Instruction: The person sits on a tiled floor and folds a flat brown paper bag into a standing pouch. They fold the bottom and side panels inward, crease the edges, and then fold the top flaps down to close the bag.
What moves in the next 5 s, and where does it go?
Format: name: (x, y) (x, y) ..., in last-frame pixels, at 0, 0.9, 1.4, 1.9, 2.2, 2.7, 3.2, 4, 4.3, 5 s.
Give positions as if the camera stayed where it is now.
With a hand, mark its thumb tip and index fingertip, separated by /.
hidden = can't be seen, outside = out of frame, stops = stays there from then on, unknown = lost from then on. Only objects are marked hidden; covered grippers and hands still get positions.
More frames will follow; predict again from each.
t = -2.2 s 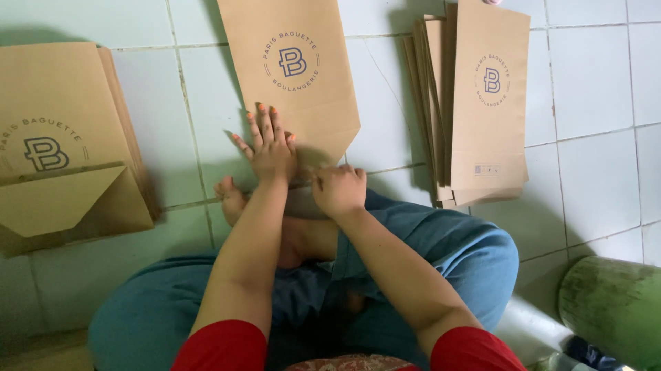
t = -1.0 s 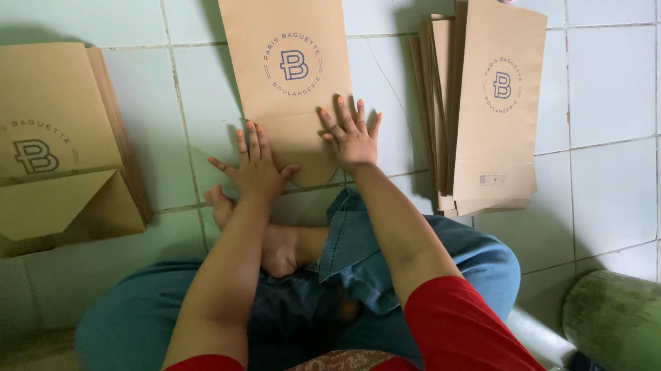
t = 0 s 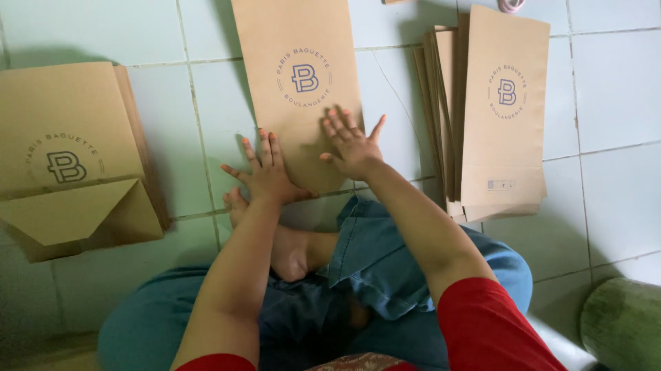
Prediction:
left hand: (316, 197)/(271, 135) (312, 190)/(269, 133) (292, 203)/(270, 135) (265, 141)/(270, 132) (270, 118)/(258, 122) (278, 114)/(278, 114) (294, 121)/(275, 98) (275, 126)/(257, 99) (270, 123)/(260, 99) (272, 133)/(270, 109)
right hand: (319, 157)/(324, 121) (255, 114)/(257, 73) (346, 181)/(338, 120) (359, 132)/(352, 114) (348, 113)/(362, 92) (346, 114)/(337, 107) (317, 120)/(336, 104) (301, 124)/(332, 86) (292, 124)/(331, 84) (290, 129)/(327, 84)

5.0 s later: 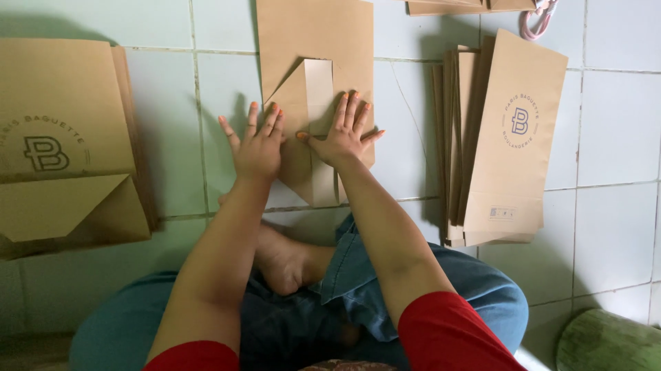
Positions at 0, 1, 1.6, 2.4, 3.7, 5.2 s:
left hand: (281, 138)/(282, 113) (279, 142)/(271, 112) (276, 188)/(274, 159) (310, 233)/(320, 219) (312, 146)/(311, 115) (288, 98)/(291, 65)
right hand: (302, 138)/(346, 96) (280, 111)/(304, 61) (277, 110)/(303, 61) (275, 112)/(305, 63) (335, 129)/(352, 68) (360, 109)/(363, 83)

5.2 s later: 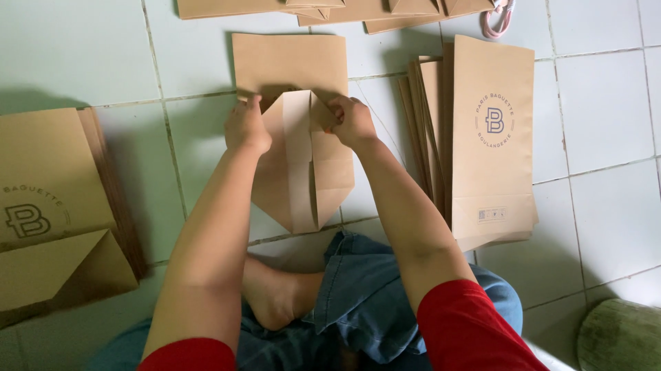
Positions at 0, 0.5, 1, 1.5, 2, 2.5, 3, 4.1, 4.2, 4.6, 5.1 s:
brown paper bag with logo: (294, 126) (291, 129) (289, 142) (291, 145) (290, 145) (290, 143) (290, 145) (285, 137) stops
left hand: (258, 132)/(257, 100) (260, 139)/(261, 140) (281, 181)/(266, 164) (291, 182)/(283, 164) (292, 182)/(264, 154) (287, 187)/(247, 152) (286, 188)/(247, 154) (284, 180)/(244, 148) (283, 178)/(247, 144) (287, 178)/(280, 171) (286, 251)/(294, 198)
right hand: (332, 132)/(331, 107) (340, 135)/(336, 135) (341, 161)/(338, 155) (263, 181)/(279, 142) (323, 169)/(345, 138) (324, 171)/(362, 137) (325, 167)/(335, 146) (326, 249)/(318, 209) (326, 244)/(313, 217) (329, 226)/(321, 213) (332, 214)/(325, 206)

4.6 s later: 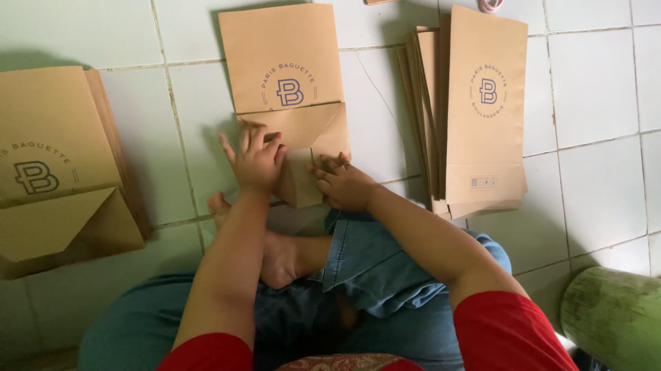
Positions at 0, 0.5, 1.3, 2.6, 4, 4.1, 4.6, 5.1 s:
left hand: (286, 146)/(279, 139) (286, 213)/(293, 163) (280, 171)/(268, 178) (310, 201)/(277, 161) (298, 198)/(253, 167) (297, 199)/(253, 166) (272, 149)/(260, 119) (283, 133)/(267, 109)
right hand: (327, 194)/(319, 182) (330, 183)/(322, 175) (312, 167)/(315, 151) (298, 172)/(304, 147) (269, 166)/(278, 130) (269, 165)/(272, 133) (276, 154)/(273, 132) (276, 140)/(292, 109)

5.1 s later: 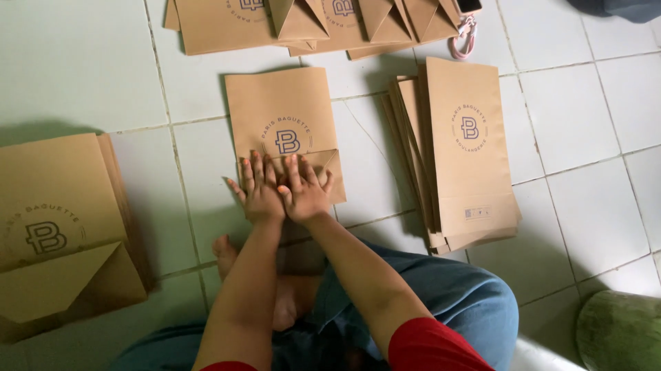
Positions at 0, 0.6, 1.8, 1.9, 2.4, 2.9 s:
left hand: (283, 178)/(267, 157) (282, 178)/(264, 154) (277, 182)/(230, 166) stops
right hand: (277, 186)/(290, 156) (282, 179)/(293, 149) (305, 171)/(324, 144) (305, 172)/(324, 144) (306, 172)/(327, 147) (310, 176)/(328, 146)

